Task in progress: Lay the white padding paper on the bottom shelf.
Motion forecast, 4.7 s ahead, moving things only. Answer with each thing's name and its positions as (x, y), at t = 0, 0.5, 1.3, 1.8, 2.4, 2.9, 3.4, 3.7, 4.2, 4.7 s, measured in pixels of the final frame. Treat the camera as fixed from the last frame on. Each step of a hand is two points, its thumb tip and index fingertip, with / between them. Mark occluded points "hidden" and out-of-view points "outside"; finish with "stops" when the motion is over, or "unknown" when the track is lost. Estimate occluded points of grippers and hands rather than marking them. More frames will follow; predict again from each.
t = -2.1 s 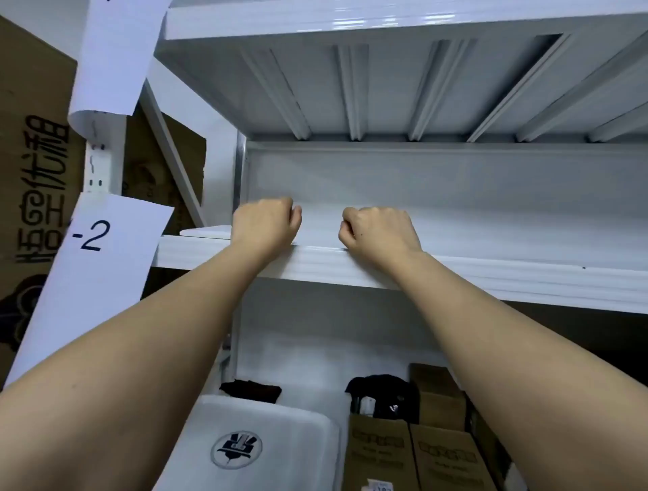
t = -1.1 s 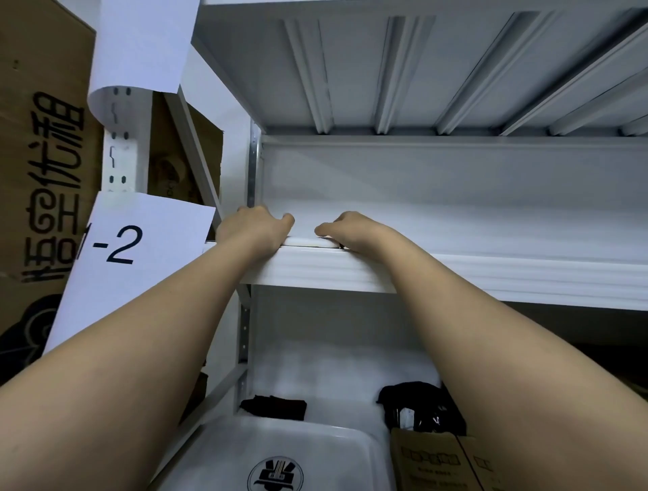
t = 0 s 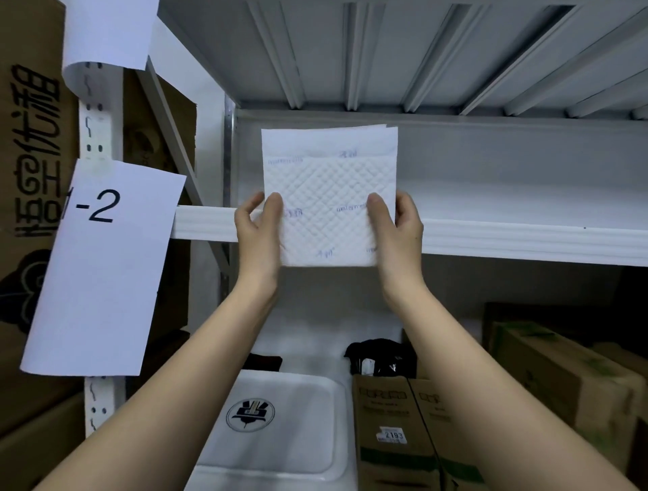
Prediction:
white padding paper: (329, 197) (341, 320) (273, 372) (246, 379) (255, 384) (253, 382) (244, 387) (241, 419) (256, 421) (258, 414)
left hand: (275, 194)/(269, 195) (284, 301)/(296, 311) (238, 360)/(245, 374) (225, 382)/(225, 379) (233, 401)/(233, 383) (230, 395)/(231, 389) (222, 391)/(227, 396) (222, 400)/(219, 411) (259, 414)/(253, 395) (263, 419)/(256, 396)
right hand: (374, 198)/(370, 196) (384, 311)/(376, 305) (309, 366)/(310, 361) (275, 389)/(279, 380) (283, 396)/(285, 389) (287, 396)/(280, 385) (296, 386)/(287, 385) (278, 402)/(273, 403) (280, 411)/(287, 399) (277, 417)/(281, 419)

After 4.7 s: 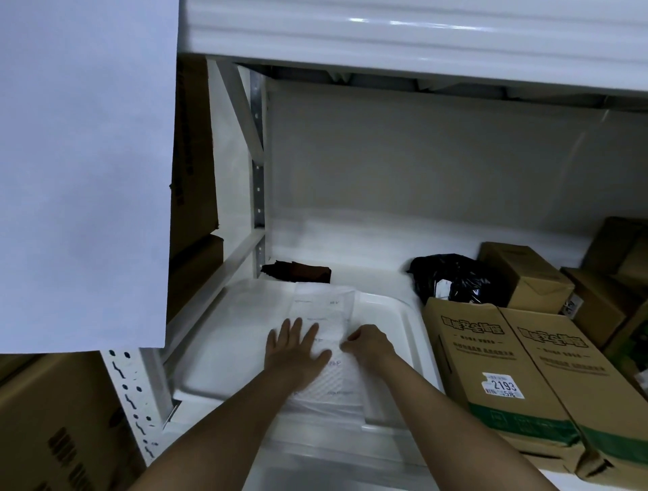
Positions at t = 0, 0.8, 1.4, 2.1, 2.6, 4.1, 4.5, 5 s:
white padding paper: (326, 349) (307, 350) (300, 337) (288, 346) (281, 350) (311, 348) (313, 345) (318, 348)
left hand: (327, 348)/(313, 319) (288, 295)/(278, 290) (236, 320)/(241, 303) (267, 357)/(243, 328) (268, 352)/(253, 327) (394, 351)/(386, 326) (362, 356)/(341, 325) (322, 324)/(304, 301)
right hand: (342, 345)/(349, 350) (276, 317)/(284, 294) (260, 330)/(260, 312) (240, 323)/(241, 304) (295, 320)/(298, 305) (426, 311)/(413, 299) (377, 332)/(380, 312) (345, 320)/(358, 304)

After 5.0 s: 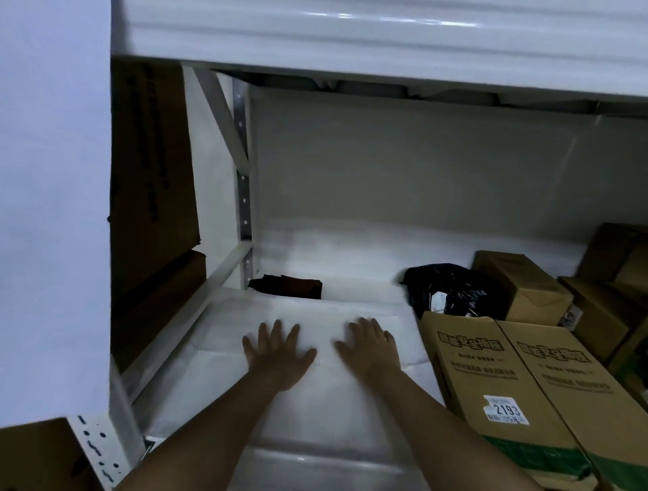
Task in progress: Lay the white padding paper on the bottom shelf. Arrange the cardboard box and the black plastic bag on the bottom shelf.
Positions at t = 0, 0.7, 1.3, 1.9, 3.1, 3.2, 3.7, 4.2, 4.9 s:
left hand: (312, 344)/(293, 318) (294, 329)/(271, 305) (254, 342)/(252, 342) (276, 396)/(240, 358) (336, 366)/(326, 354) (359, 360)/(349, 348) (490, 373)/(463, 363) (518, 382)/(465, 356) (496, 334)/(502, 355)
right hand: (337, 338)/(350, 319) (345, 331)/(364, 317) (364, 356)/(360, 347) (325, 402)/(349, 367) (390, 352)/(388, 354) (410, 347)/(405, 350) (489, 367)/(497, 345) (507, 372)/(506, 352) (525, 334)/(514, 348)

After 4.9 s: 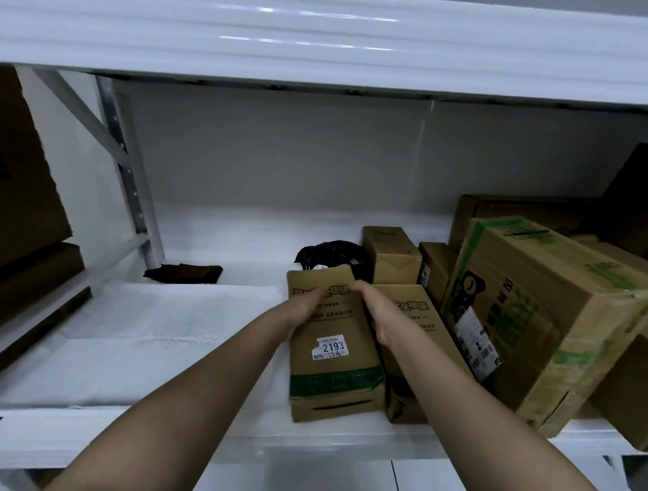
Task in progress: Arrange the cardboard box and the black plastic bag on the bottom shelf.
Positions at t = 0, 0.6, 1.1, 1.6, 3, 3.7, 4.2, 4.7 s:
flat cardboard box with 2193 label: (331, 342) (332, 320) (312, 314) (278, 303) (88, 331) (78, 336) (68, 334) (54, 331)
left hand: (326, 290)/(331, 307) (340, 257)/(340, 295) (317, 254)/(333, 284) (275, 250)/(279, 251) (158, 303)/(136, 283) (151, 313)/(126, 289) (142, 322)/(139, 288) (153, 314)/(143, 294)
right hand: (347, 287)/(339, 300) (339, 241)/(327, 252) (332, 228)/(311, 226) (328, 245)/(319, 236) (169, 337)/(188, 312) stops

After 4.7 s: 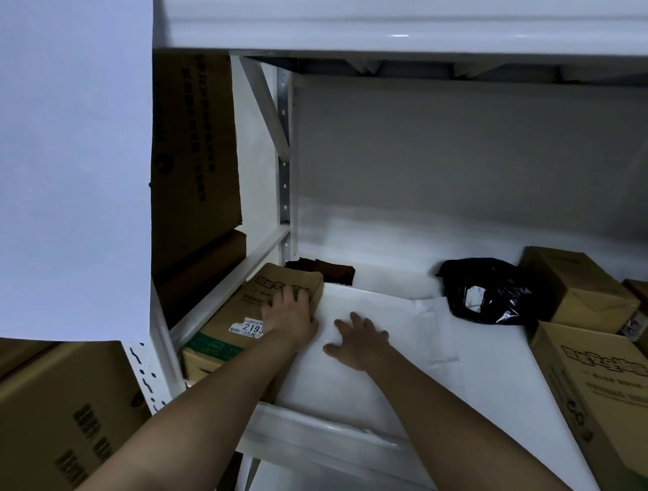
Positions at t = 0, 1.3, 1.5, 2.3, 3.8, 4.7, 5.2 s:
flat cardboard box with green stripe: (602, 400) (620, 433) (617, 429) (597, 411) (489, 330) (355, 337) (340, 347)
left hand: (313, 315)/(302, 291) (606, 401)/(555, 371) (641, 408)/(597, 395) outside/(588, 371) (509, 277)/(525, 309) (399, 307)/(347, 296) (387, 325)/(339, 300)
right hand: (326, 343)/(337, 319) (614, 374)/(637, 362) (618, 365)/(639, 362) (638, 328)/(623, 319) (576, 299)/(551, 293) (418, 361)/(407, 350) (418, 366)/(403, 344)

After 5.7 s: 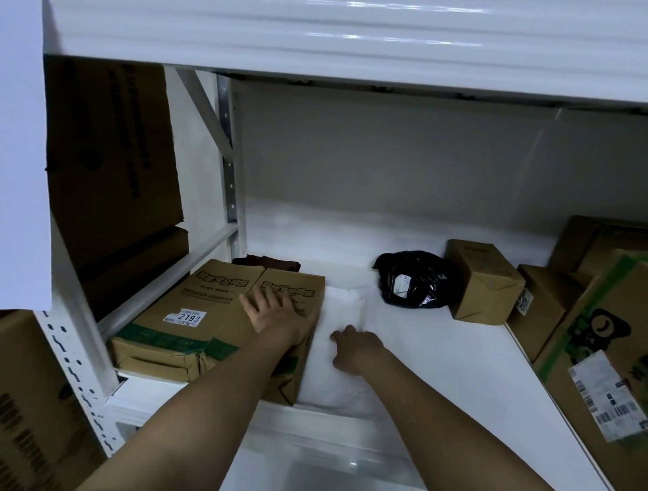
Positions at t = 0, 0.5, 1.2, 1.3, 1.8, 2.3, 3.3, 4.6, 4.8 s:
flat cardboard box with green stripe: (273, 332) (271, 332) (278, 319) stops
small brown cardboard box: (484, 281) (484, 281) (484, 281) (484, 281) (479, 277) (477, 281) (456, 241) (355, 261) (353, 271)
left hand: (317, 306)/(283, 284) (303, 330)/(304, 290) (330, 307)/(314, 298) (343, 297)/(327, 286) (419, 287)/(402, 272) (422, 278)/(407, 265) (421, 214)/(397, 222) (335, 235)/(354, 256) (338, 243)/(346, 261)
right hand: (341, 350)/(334, 332) (342, 352)/(336, 332) (349, 311)/(355, 311) (367, 304)/(371, 303) (461, 273)/(490, 256) (460, 272)/(489, 258) (503, 194)/(497, 218) (392, 217)/(361, 253) (383, 239)/(359, 264)

